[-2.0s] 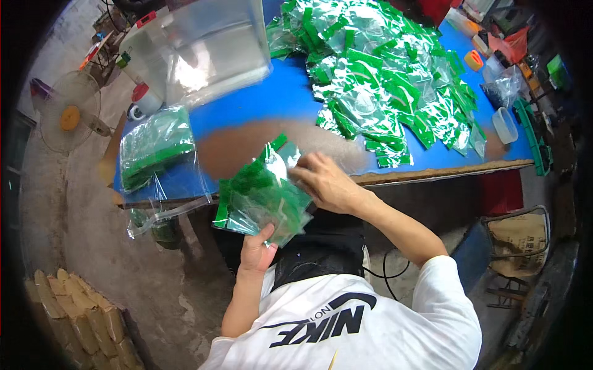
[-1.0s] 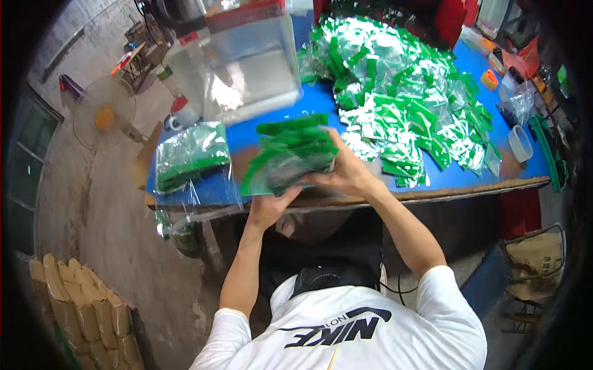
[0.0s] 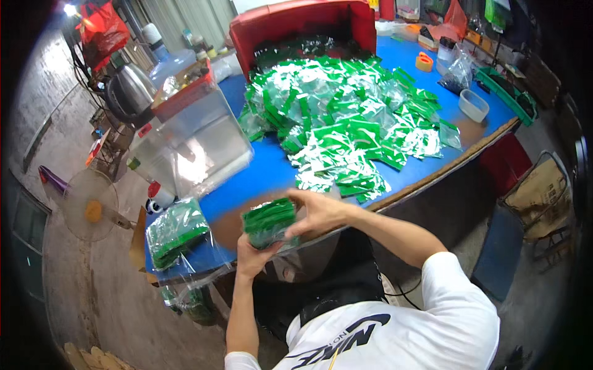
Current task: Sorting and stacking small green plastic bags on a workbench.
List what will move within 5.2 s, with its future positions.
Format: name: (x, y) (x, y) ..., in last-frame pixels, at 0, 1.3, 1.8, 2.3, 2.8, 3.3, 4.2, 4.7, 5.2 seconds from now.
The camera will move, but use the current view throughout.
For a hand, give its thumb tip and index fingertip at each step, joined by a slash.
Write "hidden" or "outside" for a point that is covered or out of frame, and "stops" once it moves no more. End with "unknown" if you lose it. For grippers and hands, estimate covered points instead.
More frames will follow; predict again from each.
stack of small green plastic bags: (270, 221) (301, 270) (246, 259) (268, 253) (270, 256) (273, 251) (254, 268) (269, 255) (288, 273)
small green and clear bag: hidden (289, 194) (286, 192) (278, 209) (288, 209) (281, 230) hidden hidden hidden
small green and clear bag: hidden hidden hidden hidden hidden (308, 179) (284, 212) hidden hidden
small green and clear bag: hidden (345, 186) (345, 186) (345, 186) (345, 186) (345, 186) (345, 186) (338, 190) (326, 258)
left hand: (283, 241)/(272, 220) (288, 284)/(285, 264) (256, 289)/(252, 269) (271, 271)/(271, 259) (272, 275)/(275, 259) (277, 275)/(279, 259) (257, 295)/(256, 278) (272, 284)/(269, 266) (286, 302)/(280, 262)
right hand: (287, 237)/(277, 203) (301, 250)/(287, 245) (297, 217)/(293, 193) (303, 237)/(291, 217) (308, 228)/(297, 210) (309, 234)/(298, 220) (269, 225)/(279, 228) (327, 219)/(329, 185) (317, 250)/(308, 252)

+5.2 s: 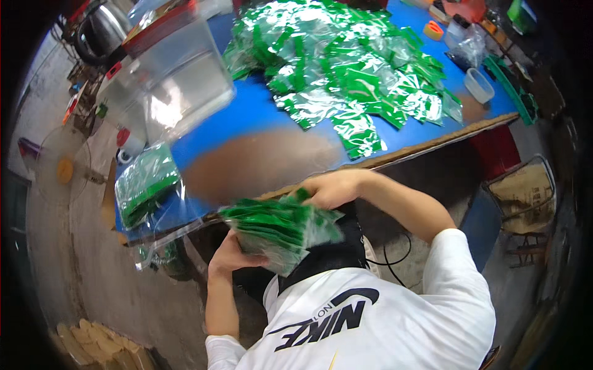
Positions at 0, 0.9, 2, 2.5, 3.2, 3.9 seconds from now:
stack of small green plastic bags: (269, 231) (282, 222) (222, 215) (215, 226) (233, 219) (209, 227)
small green and clear bag: hidden hidden hidden (254, 159) (244, 180) hidden
left hand: (265, 264)/(260, 218) (282, 259)/(277, 230) (227, 249)/(228, 221) (211, 251)/(226, 216) (231, 247)/(242, 218) (201, 259)/(205, 227)
right hand: (304, 208)/(293, 209) (298, 141)/(303, 129) (275, 162)/(284, 136) (282, 167)/(264, 149) (276, 204)/(256, 193) (284, 141)/(291, 123)

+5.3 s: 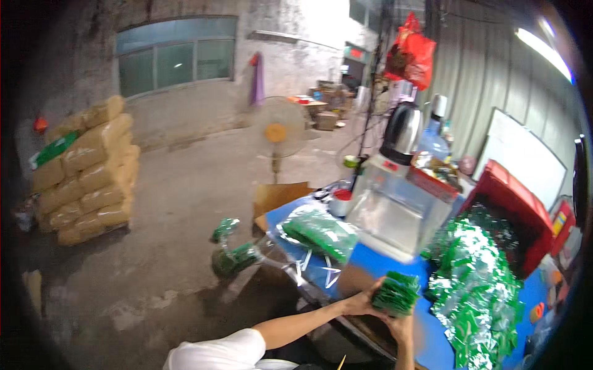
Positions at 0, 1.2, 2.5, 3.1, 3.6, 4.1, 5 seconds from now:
stack of small green plastic bags: (396, 294) (413, 306) (390, 304) (401, 308) (413, 307) (411, 292) (367, 276)
large clear bag of stacked green bags: (317, 237) (317, 237) (317, 237) (317, 237) (325, 237) (330, 245) (335, 246)
left hand: (389, 313)/(395, 278) (392, 327)/(401, 288) (386, 291)/(389, 284) (314, 268)/(328, 254) (308, 258)/(311, 255) (345, 274)/(344, 267) (352, 259)/(351, 256)
right hand: (382, 320)/(408, 293) (393, 332)/(403, 321) (374, 323)/(415, 299) (390, 324)/(428, 307) (404, 318)/(442, 306) (409, 300)/(428, 289) (371, 273)/(367, 270)

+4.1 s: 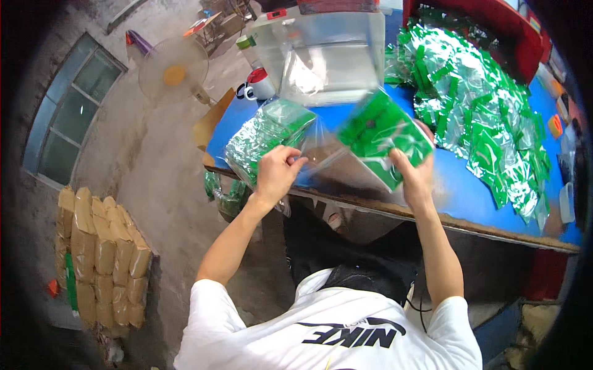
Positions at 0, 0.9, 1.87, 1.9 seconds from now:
stack of small green plastic bags: (385, 139) (325, 148) (292, 133) (305, 132)
large clear bag of stacked green bags: (271, 141) (273, 140) (285, 154) (297, 151)
left hand: (303, 160)/(297, 154) (292, 143)/(289, 140) (254, 127)/(262, 125) (257, 123)/(266, 120)
right hand: (388, 151)/(405, 125) (324, 143)/(323, 141) (294, 126)/(311, 122) (300, 128)/(317, 117)

